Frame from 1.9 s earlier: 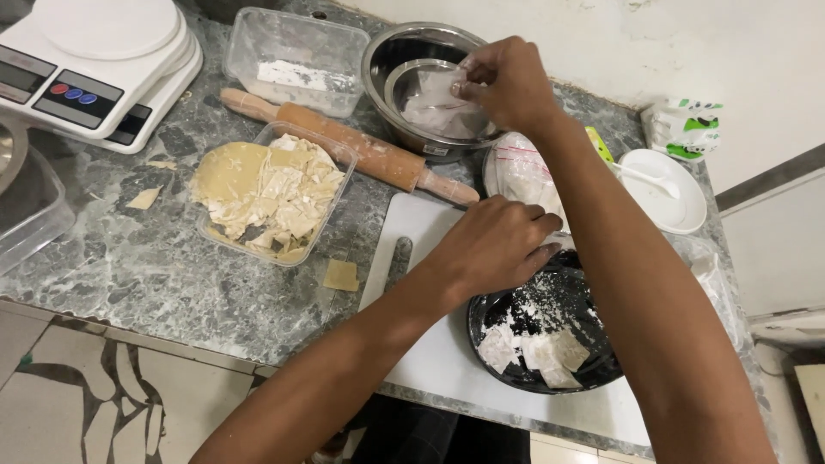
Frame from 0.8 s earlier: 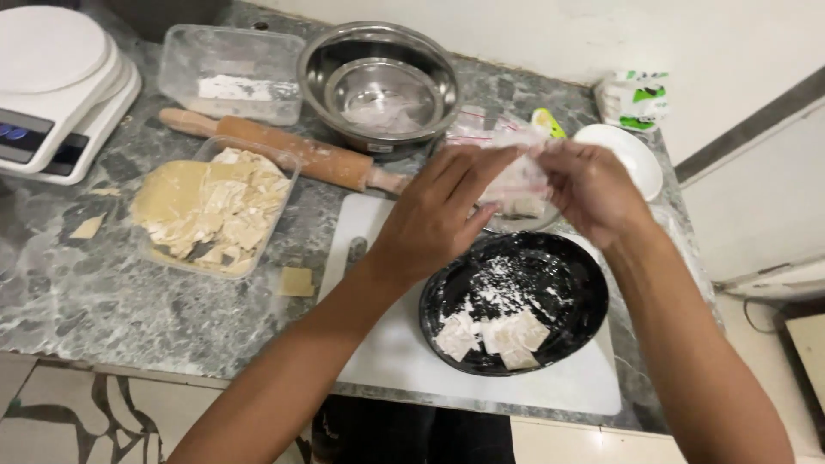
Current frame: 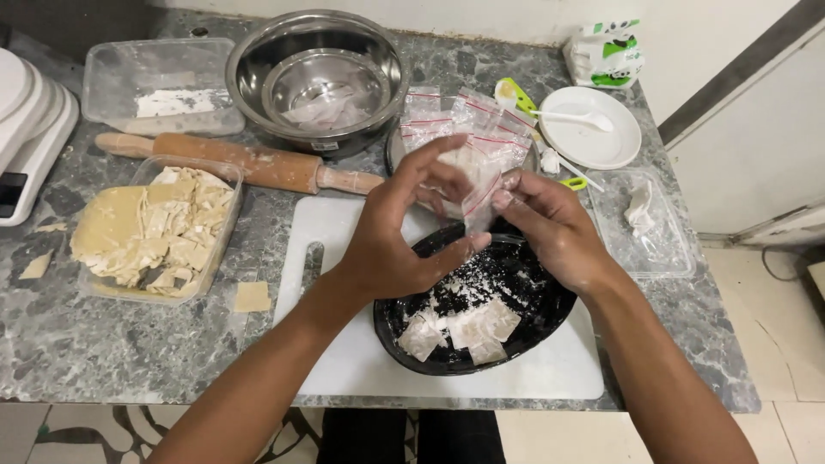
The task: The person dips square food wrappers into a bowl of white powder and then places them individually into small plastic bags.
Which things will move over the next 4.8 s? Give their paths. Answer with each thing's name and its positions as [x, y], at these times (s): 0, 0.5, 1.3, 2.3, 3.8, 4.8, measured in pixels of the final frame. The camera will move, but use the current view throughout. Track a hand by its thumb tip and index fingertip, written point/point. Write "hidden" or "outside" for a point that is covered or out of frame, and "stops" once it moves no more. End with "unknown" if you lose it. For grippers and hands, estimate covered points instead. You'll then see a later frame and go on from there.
small clear zip bag with red seal: [480, 193] [488, 215] [456, 190] stops
powdered square wrapper: [492, 321] [492, 321] [479, 322] [492, 272] [475, 260] [484, 261]
left hand: [484, 237]/[461, 139] [488, 265]/[469, 137] [474, 216]/[429, 136] [477, 215]/[435, 143] [471, 211]/[444, 151] [469, 209]/[445, 152]
right hand: [497, 201]/[482, 207] [497, 218]/[471, 207] [464, 337]/[458, 311] [483, 293]/[475, 274] [462, 263]/[469, 274] [459, 267]/[463, 264]

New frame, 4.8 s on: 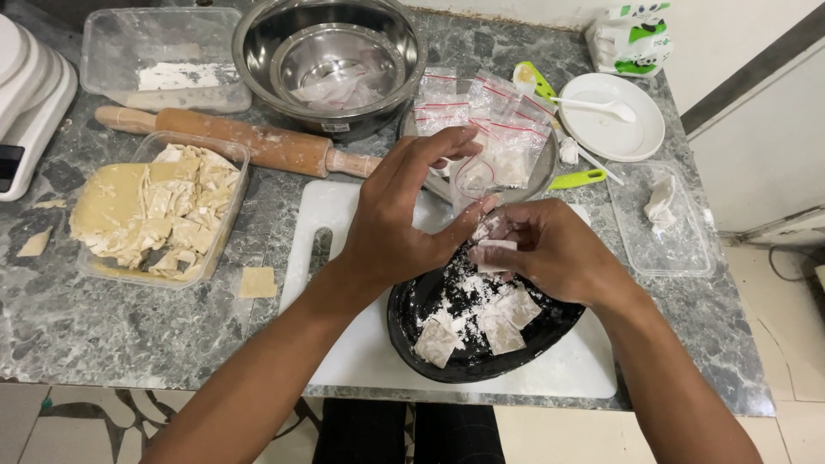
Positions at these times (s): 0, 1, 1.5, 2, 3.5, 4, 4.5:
small clear zip bag with red seal: [473, 179] [475, 180] [473, 180] [473, 180] [460, 140] [463, 135] [456, 142]
left hand: [490, 197]/[469, 133] [491, 197]/[471, 136] [491, 198]/[470, 139] [491, 198]/[471, 137] [473, 155]/[411, 85] stops
right hand: [472, 257]/[476, 254] [482, 257]/[464, 240] [485, 259]/[477, 255] [482, 250]/[476, 247] unknown

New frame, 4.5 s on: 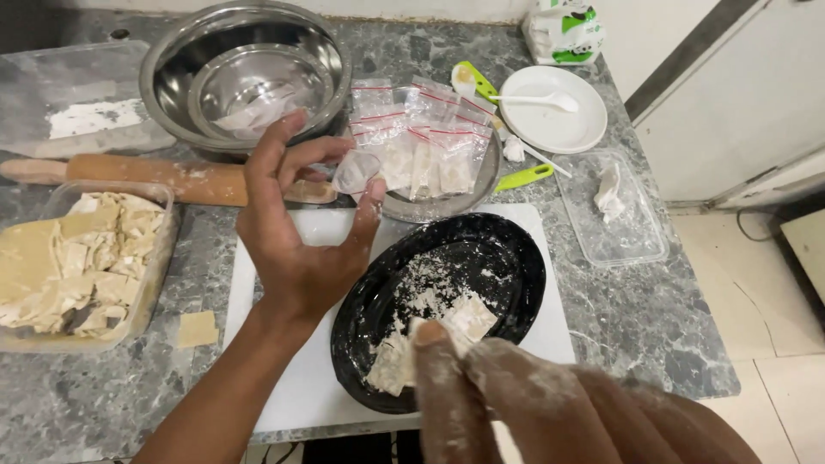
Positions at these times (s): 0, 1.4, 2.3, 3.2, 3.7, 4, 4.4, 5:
small clear zip bag with red seal: [357, 173] [354, 192] [359, 194] [360, 195] [359, 195] [360, 196] [360, 196] [365, 200]
left hand: [378, 184]/[298, 121] [378, 200]/[317, 136] [383, 201]/[327, 140] [383, 202]/[331, 140] [383, 203]/[331, 141] [382, 203]/[332, 142] [384, 203]/[334, 142] [396, 215]/[340, 146]

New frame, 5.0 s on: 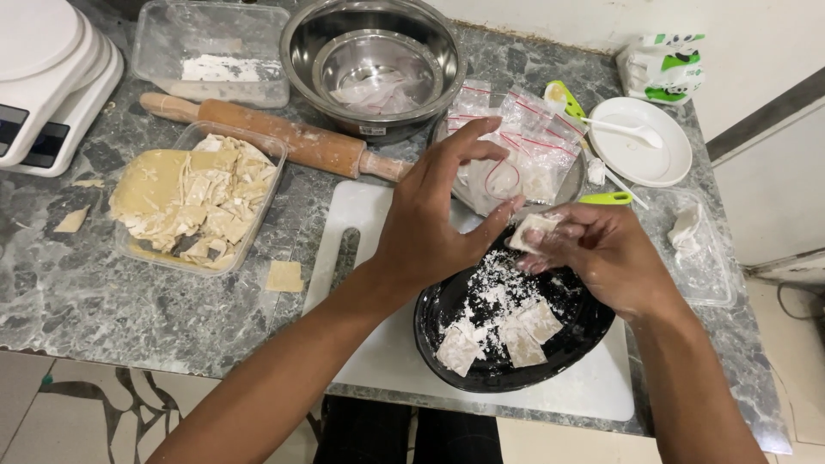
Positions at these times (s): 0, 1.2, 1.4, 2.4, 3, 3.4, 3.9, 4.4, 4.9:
small clear zip bag with red seal: [496, 182] [507, 198] [507, 199] [514, 209] [535, 195] [598, 181] [538, 159] hidden hidden
powdered square wrapper: [532, 233] [550, 202] [547, 205] [530, 211] [540, 197] [591, 189] [533, 177] hidden hidden
left hand: [518, 201]/[491, 128] [531, 226]/[528, 150] [530, 225]/[528, 147] [524, 241]/[536, 159] [528, 223]/[534, 154] [491, 173]/[480, 120] [508, 203]/[515, 179] [506, 216]/[503, 201] [497, 216]/[494, 199]
right hand: [530, 243]/[523, 234] [556, 212]/[573, 206] [553, 212]/[573, 210] [534, 217]/[540, 213] [565, 210]/[574, 196] [636, 168]/[655, 169] [572, 141]/[580, 122] [417, 76]/[397, 66] [414, 70]/[411, 73]

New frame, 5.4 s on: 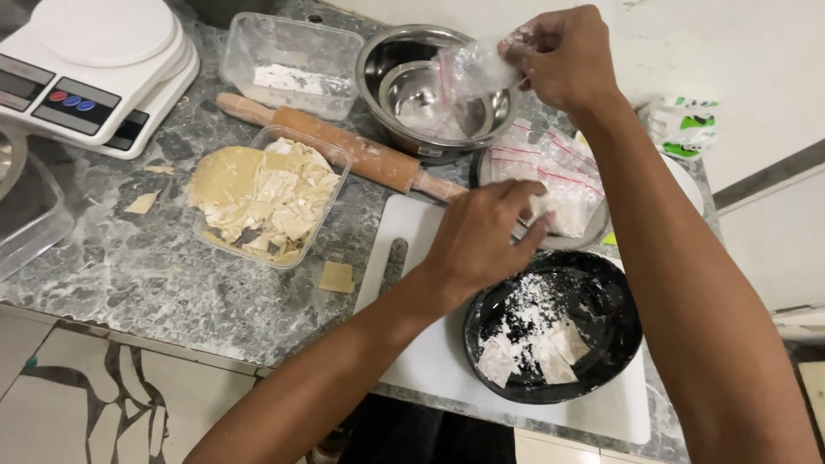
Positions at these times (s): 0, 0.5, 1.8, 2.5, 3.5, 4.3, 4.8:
small clear zip bag with red seal: [482, 67] [499, 83] [588, 211] [605, 229] hidden hidden [573, 217]
small clear zip bag with red seal: [462, 77] [481, 103] [491, 106] stops
left hand: [550, 216]/[546, 192] [540, 210]/[535, 181] [600, 262]/[595, 167] [611, 270]/[602, 168] [594, 267]/[642, 237] [586, 275]/[629, 223] [575, 240]/[597, 178]
right hand: [496, 48]/[508, 59] [512, 81]/[527, 80] [598, 216]/[602, 212] [637, 218]/[621, 209] [568, 305]/[561, 276] [605, 297]/[558, 262] [579, 344]/[568, 318]

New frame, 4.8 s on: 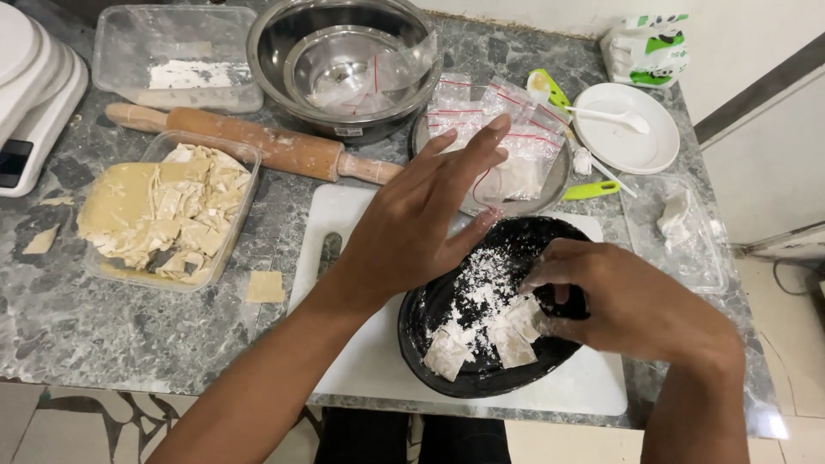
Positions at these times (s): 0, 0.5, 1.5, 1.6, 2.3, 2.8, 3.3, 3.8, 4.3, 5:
small clear zip bag with red seal: [487, 188] [489, 191] [484, 193] [484, 194] [476, 190] [494, 213] [496, 214] [498, 214] stops
powdered square wrapper: [527, 317] [519, 252] [528, 247] [528, 250] [539, 245] [532, 243] [532, 233] [556, 225] [550, 213] [550, 204]
left hand: [504, 212]/[493, 140] [504, 217]/[494, 141] [505, 217]/[492, 133] [507, 218]/[492, 134] [500, 210]/[479, 127] [512, 238]/[509, 158] [513, 239]/[512, 159] [513, 240]/[512, 160] [512, 239]/[513, 157] [506, 244]/[513, 150]
right hand: [532, 324]/[521, 296] [529, 267]/[531, 258] [516, 264]/[508, 233] [512, 262]/[499, 235] [530, 247]/[509, 236] [526, 247]/[522, 241] [530, 251]/[526, 222] [545, 231]/[543, 204] [542, 221]/[526, 219] [564, 206]/[567, 198]

